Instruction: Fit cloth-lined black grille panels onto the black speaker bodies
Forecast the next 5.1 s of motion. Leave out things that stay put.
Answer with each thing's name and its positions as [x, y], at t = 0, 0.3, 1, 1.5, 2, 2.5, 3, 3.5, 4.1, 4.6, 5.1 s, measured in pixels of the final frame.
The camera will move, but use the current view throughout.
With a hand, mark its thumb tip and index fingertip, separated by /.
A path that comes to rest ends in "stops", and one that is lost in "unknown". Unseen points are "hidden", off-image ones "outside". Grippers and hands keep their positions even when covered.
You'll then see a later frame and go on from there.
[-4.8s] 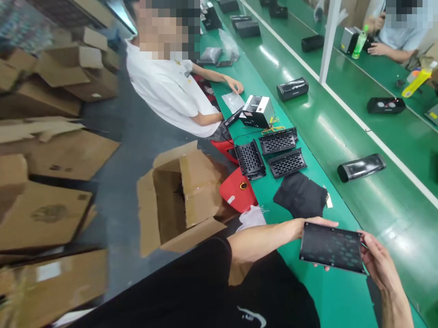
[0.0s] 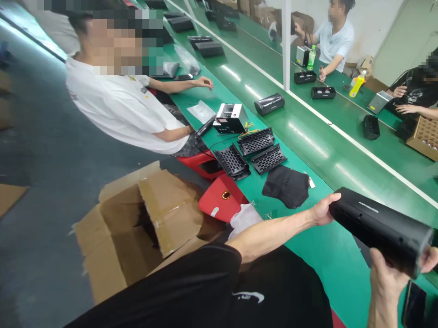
black speaker body: [381, 230] [364, 228] [356, 244] [345, 245] [334, 249] [332, 234] hidden hidden hidden hidden [400, 211]
cloth-lined black grille panel: hidden hidden hidden hidden [337, 244] [333, 234] hidden hidden hidden hidden [407, 214]
black perforated grille panel: [231, 161] [231, 161] [231, 161] [231, 161] [231, 161] [231, 161] [231, 161] [231, 161] [231, 161] [231, 161] [326, 220]
left hand: [342, 198]/[351, 202] [353, 242]/[361, 201] [342, 233]/[349, 201] [335, 219]/[335, 203] [337, 215]/[331, 212] [339, 205]/[336, 201] [305, 214]/[306, 215] [269, 192]/[268, 195] [231, 176]/[227, 180] [229, 170]/[230, 173] [315, 225]/[310, 227]
right hand: [368, 247]/outside [351, 239]/[383, 216] [365, 277]/[389, 259] [364, 270]/[377, 254] [355, 262]/[358, 253] [352, 248]/[354, 244] unknown

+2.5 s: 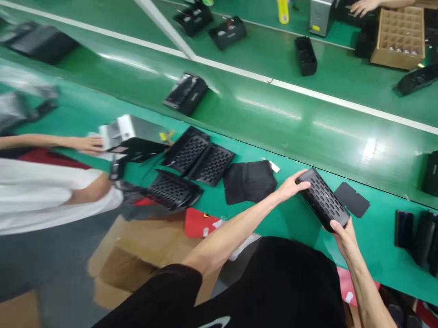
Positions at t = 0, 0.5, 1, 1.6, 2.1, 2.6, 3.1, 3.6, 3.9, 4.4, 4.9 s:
black speaker body: [320, 202] hidden hidden hidden hidden [381, 151] stops
cloth-lined black grille panel: [324, 198] hidden hidden hidden hidden [389, 148] stops
black perforated grille panel: [174, 190] [174, 190] [174, 190] [174, 190] [164, 189] [302, 202] [319, 181] stops
black cloth liner: [352, 199] [352, 199] [352, 199] [352, 199] [352, 199] [352, 199] [352, 199] [358, 206] [358, 205] [385, 224] [382, 225]
left hand: [311, 179]/[310, 173] [282, 201]/[284, 202] [235, 197]/[236, 200] [179, 203]/[180, 207] [167, 201]/[173, 201] [294, 210]/[290, 213] [306, 223]/[300, 225] [329, 208]/[328, 210] [352, 202]/[347, 200] [343, 206]/[338, 206] [359, 218]/[352, 198]

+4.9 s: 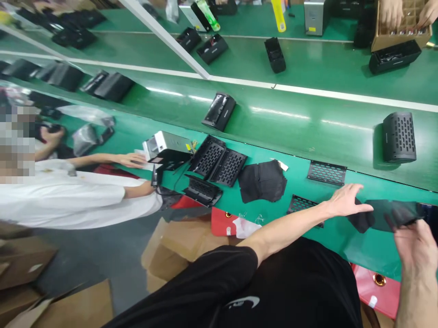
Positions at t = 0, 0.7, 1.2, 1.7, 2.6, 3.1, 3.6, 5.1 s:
black perforated grille panel: [326, 173] [326, 173] [328, 173] [328, 177] [322, 205] [324, 198] [326, 175] [327, 176]
black cloth liner: [393, 215] [330, 184] [325, 171] [323, 174] [315, 211] [320, 200] [325, 175] [327, 176]
left hand: [370, 210]/[362, 190] [325, 182]/[323, 182] [315, 168]/[311, 162] [317, 170]/[314, 164] [306, 190]/[305, 183] [307, 189]/[309, 178] [310, 169]/[312, 165] [358, 204]/[348, 195]
right hand: [418, 221]/[414, 219] [346, 184]/[348, 187] [342, 172]/[348, 172] [347, 176]/[355, 177] [350, 207]/[357, 198] [349, 200]/[355, 194] [348, 171]/[350, 172] [437, 243]/outside

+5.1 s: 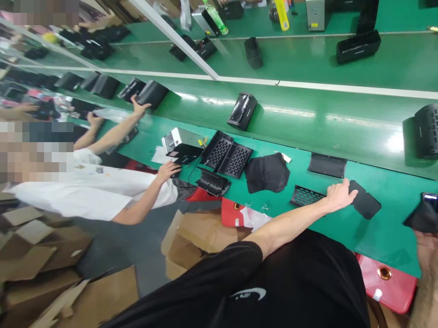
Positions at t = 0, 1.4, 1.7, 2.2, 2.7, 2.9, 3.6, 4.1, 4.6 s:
black perforated grille panel: [308, 197] [310, 207] [308, 211] [304, 217] [305, 219] [304, 218] [300, 213] [297, 214] [296, 212]
black cloth liner: [422, 219] [291, 211] [287, 216] [285, 223] [288, 224] [288, 224] [287, 216] stops
left hand: [359, 193]/[350, 186] [303, 191]/[301, 190] [300, 196]/[301, 191] [298, 197]/[301, 191] [301, 196]/[304, 193] [300, 198]/[304, 193] [303, 195]/[303, 191] [303, 198]/[304, 193] [304, 193]/[304, 190]
right hand: outside [329, 199]/[337, 201] [335, 207]/[343, 202] [337, 213]/[346, 208] [338, 214]/[346, 208] [338, 214]/[346, 209] [333, 208]/[342, 205] [330, 207]/[340, 206] [331, 203]/[340, 202]

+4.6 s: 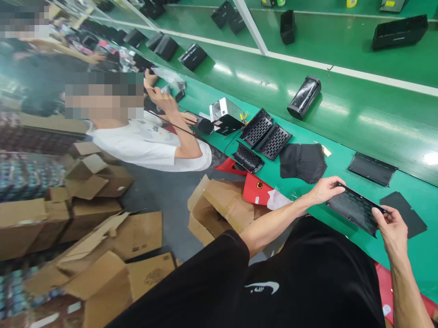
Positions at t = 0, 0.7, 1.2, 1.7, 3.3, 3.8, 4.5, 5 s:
black perforated grille panel: [355, 210] [355, 205] [355, 204] [355, 201] [356, 191] stops
black perforated grille panel: [247, 159] [247, 159] [247, 159] [247, 159] [247, 159] [249, 158] [373, 246] [372, 240]
black cloth liner: [355, 210] [355, 206] [355, 205] [355, 202] [356, 191] stops
black cloth liner: [404, 212] [404, 212] [404, 212] [404, 212] hidden hidden [396, 203] [409, 216]
left hand: [349, 191]/[345, 188] [348, 189]/[344, 186] [348, 188]/[345, 185] [348, 185]/[346, 183] [245, 165]/[241, 162] [225, 145]/[221, 140] [369, 235]/[375, 240] [411, 217]/[406, 211]
right hand: [374, 208]/[378, 209] [382, 215]/[378, 215] [373, 218]/[376, 219] [372, 214]/[375, 215] unknown

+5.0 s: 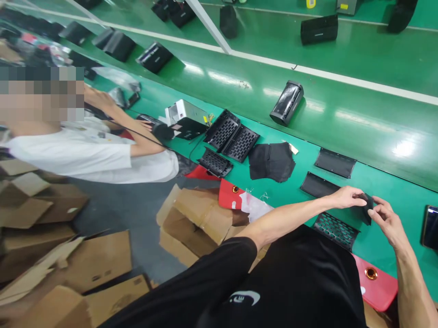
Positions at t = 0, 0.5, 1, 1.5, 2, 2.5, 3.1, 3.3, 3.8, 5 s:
black perforated grille panel: [336, 231] [336, 231] [338, 232] [348, 232] [331, 234] [321, 228] [324, 221] [326, 220] [327, 221] [323, 208]
black cloth liner: [365, 207] [352, 230] [338, 233] [348, 233] [332, 233] [324, 227] [326, 221] [328, 220] [329, 222] [326, 209]
left hand: [369, 207]/[366, 201] [342, 220]/[346, 217] [323, 219]/[321, 210] [330, 214]/[325, 205] [311, 215]/[310, 199] [300, 212]/[304, 196] [303, 205]/[307, 190] [304, 205]/[308, 189] [302, 212]/[309, 188] [299, 199]/[307, 179]
right hand: [371, 210]/[375, 217] [357, 233]/[352, 234] [356, 231]/[360, 233] [369, 234]/[369, 230] [360, 234]/[363, 229] [352, 229]/[359, 232] [354, 223]/[361, 226] [356, 222]/[359, 225] [355, 227]/[362, 219] [351, 214]/[358, 214]

